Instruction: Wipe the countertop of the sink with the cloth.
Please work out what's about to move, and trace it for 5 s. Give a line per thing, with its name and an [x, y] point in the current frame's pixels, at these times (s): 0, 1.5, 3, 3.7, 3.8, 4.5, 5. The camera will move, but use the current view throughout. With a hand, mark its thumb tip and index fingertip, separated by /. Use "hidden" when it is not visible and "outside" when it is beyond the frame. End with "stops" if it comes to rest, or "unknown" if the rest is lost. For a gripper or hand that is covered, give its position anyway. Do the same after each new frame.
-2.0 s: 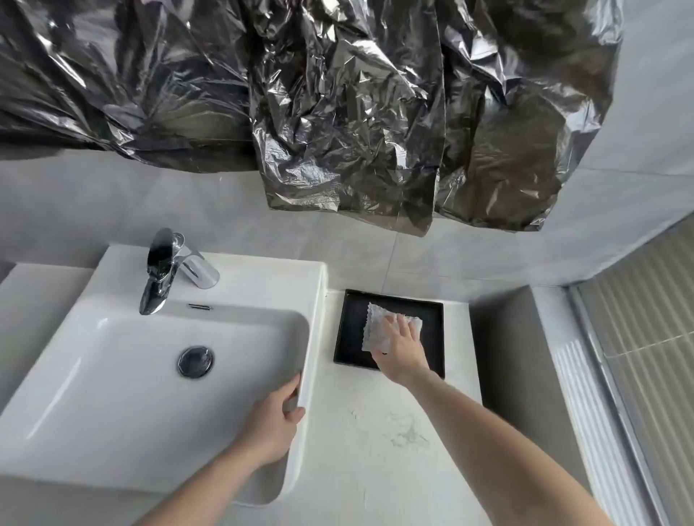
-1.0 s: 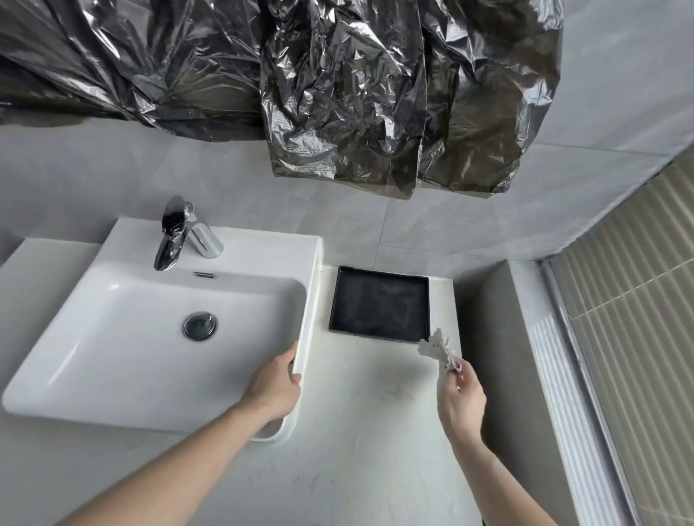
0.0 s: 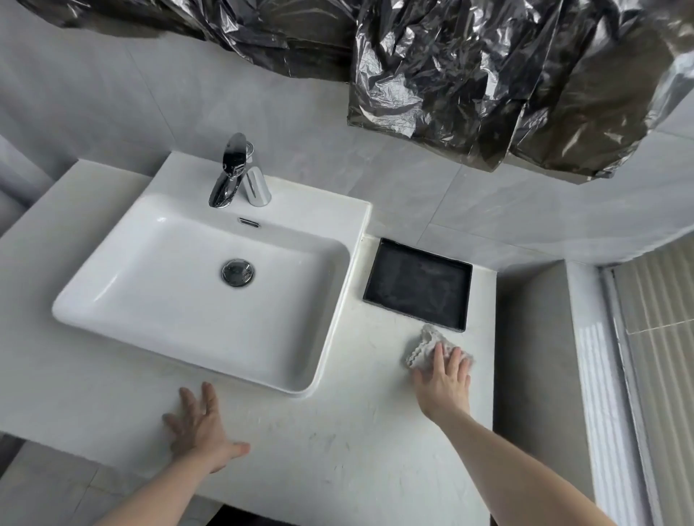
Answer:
small gray cloth: [436, 351] [376, 340] [395, 357] [350, 354] [350, 360] [376, 371] [409, 395]
right hand: [419, 367]/[442, 346] [361, 356]/[368, 330] [382, 376]/[390, 347] [341, 373]/[338, 348] [338, 381]/[342, 351] [383, 390]/[379, 366] [392, 409]/[404, 381]

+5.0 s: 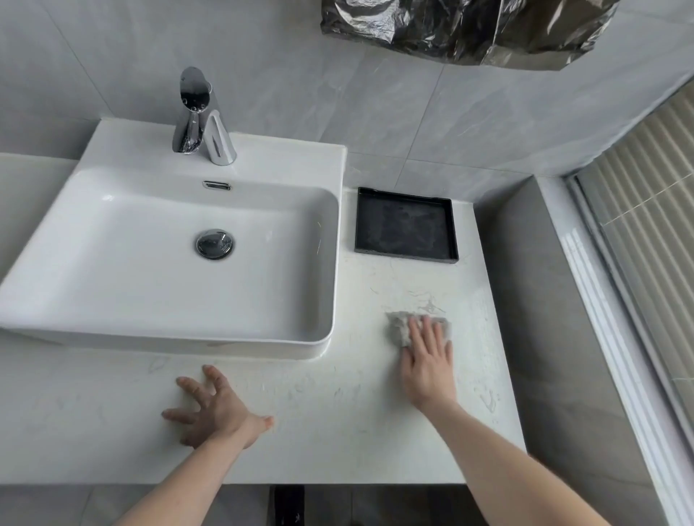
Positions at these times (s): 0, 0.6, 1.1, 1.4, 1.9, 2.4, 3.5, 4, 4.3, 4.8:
small gray cloth: [422, 330] [369, 342] [459, 330] [452, 317] [425, 354] [415, 356] [370, 411] [512, 401] [411, 413] [458, 424]
left hand: [279, 416]/[209, 362] [274, 417]/[212, 374] [254, 400]/[213, 377] [252, 400]/[210, 377] stops
right hand: [409, 347]/[414, 318] [364, 353]/[362, 330] [451, 345]/[454, 317] [454, 328]/[456, 308] [425, 373]/[421, 343] [421, 372]/[414, 344] [366, 432]/[360, 395] [517, 423]/[517, 390] [419, 438]/[414, 401] [453, 447]/[455, 408]

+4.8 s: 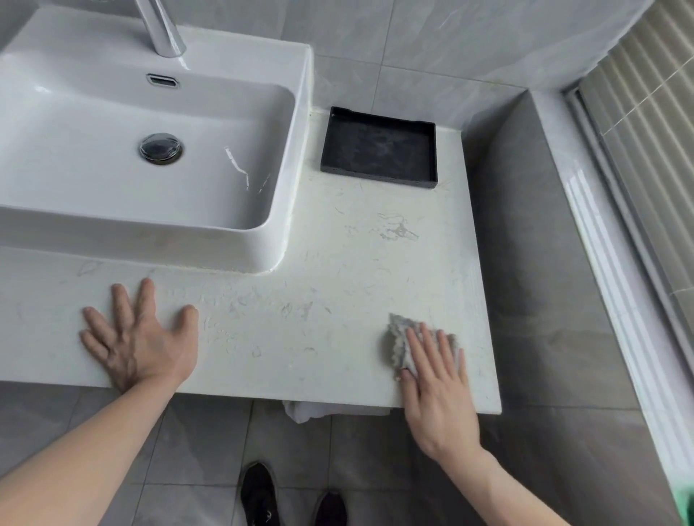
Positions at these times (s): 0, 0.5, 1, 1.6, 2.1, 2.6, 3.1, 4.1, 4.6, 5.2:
small gray cloth: [419, 345] [372, 311] [342, 331] [394, 290] [237, 324] [351, 292] [233, 340] [200, 297] [173, 310] [237, 300]
left hand: [185, 312]/[146, 286] [186, 312]/[145, 285] [186, 311]/[144, 284] [186, 312]/[144, 286] [173, 318]/[149, 288] [28, 304]/[18, 269] outside outside stops
right hand: [411, 369]/[416, 329] [378, 335]/[375, 297] [336, 357]/[340, 315] [379, 305]/[396, 275] [233, 351]/[232, 309] [345, 307]/[357, 285] [220, 369]/[233, 327] [180, 320]/[204, 283] [191, 342]/[172, 295] [218, 326]/[236, 286]

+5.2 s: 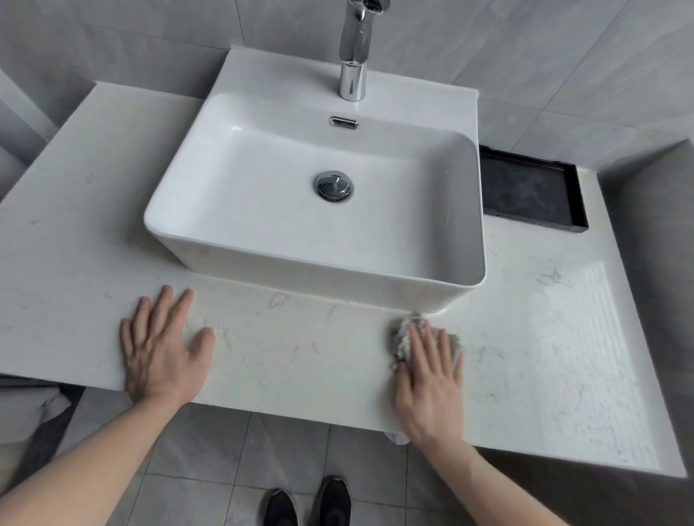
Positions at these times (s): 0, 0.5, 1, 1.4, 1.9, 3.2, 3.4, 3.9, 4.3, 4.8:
small gray cloth: [421, 342] [366, 332] [394, 326] [300, 330] [410, 343] [376, 327] [314, 311] [179, 313] [323, 325] [200, 302]
left hand: [204, 331]/[185, 294] [202, 331]/[185, 294] [201, 334]/[185, 296] [195, 338]/[185, 296] [194, 336]/[187, 296] [191, 340]/[192, 300] [170, 343]/[196, 310] [2, 284]/[21, 259] outside outside
right hand: [405, 366]/[416, 327] [379, 364]/[367, 320] [374, 343]/[404, 317] [292, 360]/[295, 318] [394, 358]/[421, 333] [362, 348]/[381, 320] [295, 332]/[321, 305] [189, 342]/[182, 303] [307, 351]/[331, 325] [205, 334]/[206, 297]

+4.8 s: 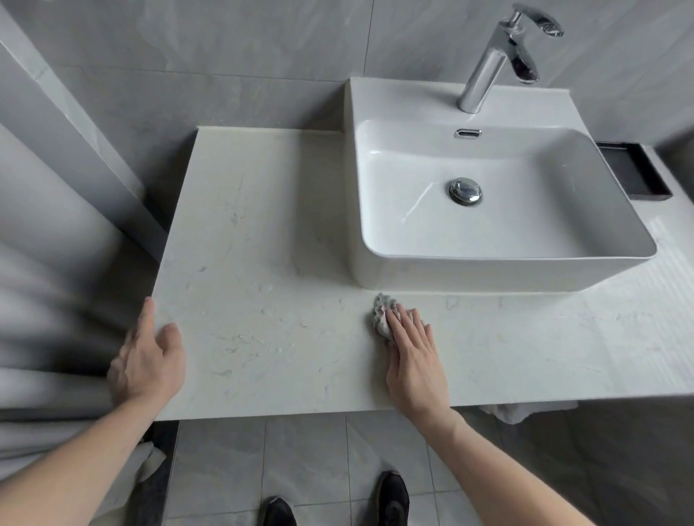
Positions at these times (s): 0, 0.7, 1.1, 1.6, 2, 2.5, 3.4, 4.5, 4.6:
small gray cloth: [385, 317] [482, 299] [324, 318] [494, 317] [352, 339] [357, 341] [232, 373] [189, 351] [241, 344]
left hand: [167, 327]/[143, 300] [169, 327]/[145, 300] [167, 329]/[144, 300] [166, 329]/[144, 301] [166, 328]/[144, 300] [164, 328]/[143, 300] [167, 328]/[143, 298] [141, 325]/[154, 316] [143, 334]/[152, 333]
right hand: [399, 346]/[391, 311] [462, 315]/[485, 299] [338, 357]/[327, 313] [491, 345]/[498, 315] [349, 377]/[353, 334] [377, 387]/[361, 338] [271, 422]/[240, 366] [215, 402]/[195, 346] [262, 380]/[245, 335]

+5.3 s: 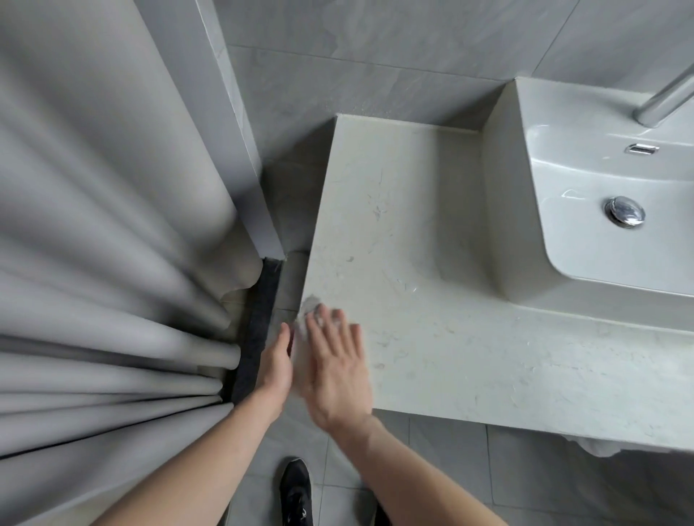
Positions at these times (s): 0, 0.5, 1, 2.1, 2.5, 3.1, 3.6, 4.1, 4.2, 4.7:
small gray cloth: [310, 318] [460, 297] [331, 272] [302, 257] [432, 248] [334, 243] [439, 223] [397, 210] [352, 213] [420, 207]
left hand: [288, 325]/[305, 332] [295, 312]/[308, 334] [293, 312]/[304, 334] [304, 313]/[308, 307] [302, 308]/[304, 312] [304, 309]/[305, 320] [304, 307]/[306, 314] [300, 310]/[303, 325] [301, 309]/[303, 321] [302, 308]/[303, 312]
right hand: [311, 359]/[312, 310] [462, 321]/[461, 292] [338, 305]/[331, 266] [311, 284]/[304, 251] [437, 265]/[435, 247] [339, 281]/[338, 243] [442, 238]/[442, 217] [390, 234]/[399, 208] [352, 241]/[356, 209] [425, 222]/[422, 207]

